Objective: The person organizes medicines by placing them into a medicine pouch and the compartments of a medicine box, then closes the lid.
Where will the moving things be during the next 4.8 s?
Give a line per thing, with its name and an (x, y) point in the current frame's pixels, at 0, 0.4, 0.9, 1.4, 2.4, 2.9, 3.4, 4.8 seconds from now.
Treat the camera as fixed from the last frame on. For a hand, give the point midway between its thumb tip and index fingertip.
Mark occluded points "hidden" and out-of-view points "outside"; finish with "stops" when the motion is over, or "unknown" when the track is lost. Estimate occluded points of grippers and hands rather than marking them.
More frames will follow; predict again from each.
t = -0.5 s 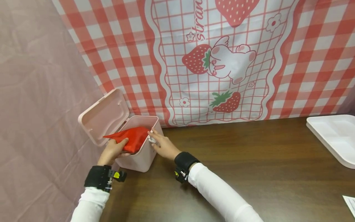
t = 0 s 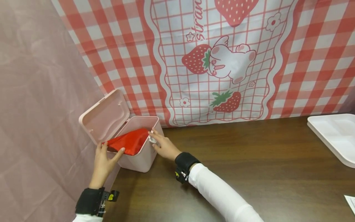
red medicine pouch: (131, 141) (130, 142) (132, 143) (134, 142) (139, 144) stops
left hand: (118, 144) (124, 148) (128, 152) (133, 148) (130, 148) (133, 144) (144, 133) (231, 133)
right hand: (154, 138) (154, 138) (154, 138) (154, 138) (155, 139) (158, 138) (182, 134) (340, 133)

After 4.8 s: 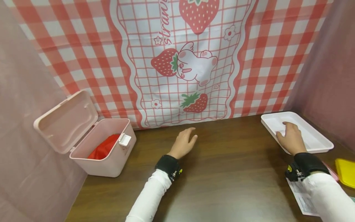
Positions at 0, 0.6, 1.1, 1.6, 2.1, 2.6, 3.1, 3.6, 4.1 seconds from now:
white compartment tray: (295, 131) hidden hidden (263, 138) (256, 146) (244, 155) (227, 162) (213, 170) (207, 176)
left hand: (199, 132) (230, 134) (244, 136) (243, 134) (234, 137) (223, 148) (205, 158) (191, 168) (182, 176)

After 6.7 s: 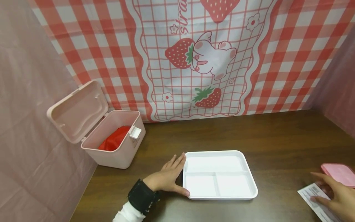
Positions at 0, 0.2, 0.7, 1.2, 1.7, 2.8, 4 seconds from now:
white and red sachet pair: (318, 204) (314, 204) (286, 188) (248, 170) (212, 176) (197, 186) (202, 185)
right hand: (309, 187) (302, 186) (282, 180) (249, 168) (213, 171) (199, 186) (226, 172)

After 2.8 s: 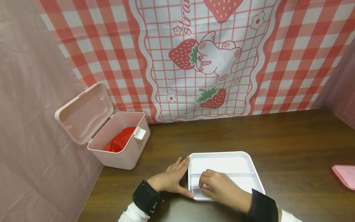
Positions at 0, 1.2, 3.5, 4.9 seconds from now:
pink pill box: (347, 176) (347, 176) (336, 168) (240, 156)
right hand: (204, 187) (231, 174) (331, 160) (239, 155)

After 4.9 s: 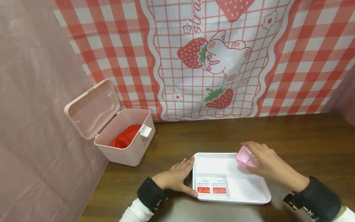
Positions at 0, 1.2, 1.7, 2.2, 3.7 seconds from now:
pink pill box: (247, 158) (215, 163) (214, 163) (214, 163) (219, 164)
right hand: (246, 157) (213, 167) (212, 168) (212, 170) (246, 158)

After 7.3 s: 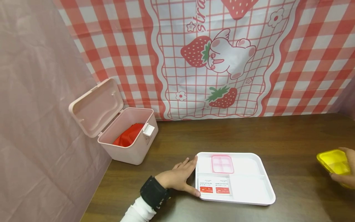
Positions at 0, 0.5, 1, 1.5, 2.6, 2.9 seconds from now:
yellow pill box: (336, 163) (292, 158) (264, 159) (246, 158) (242, 163) (241, 163)
right hand: (334, 158) (292, 158) (263, 160) (242, 159) (239, 168) (236, 167)

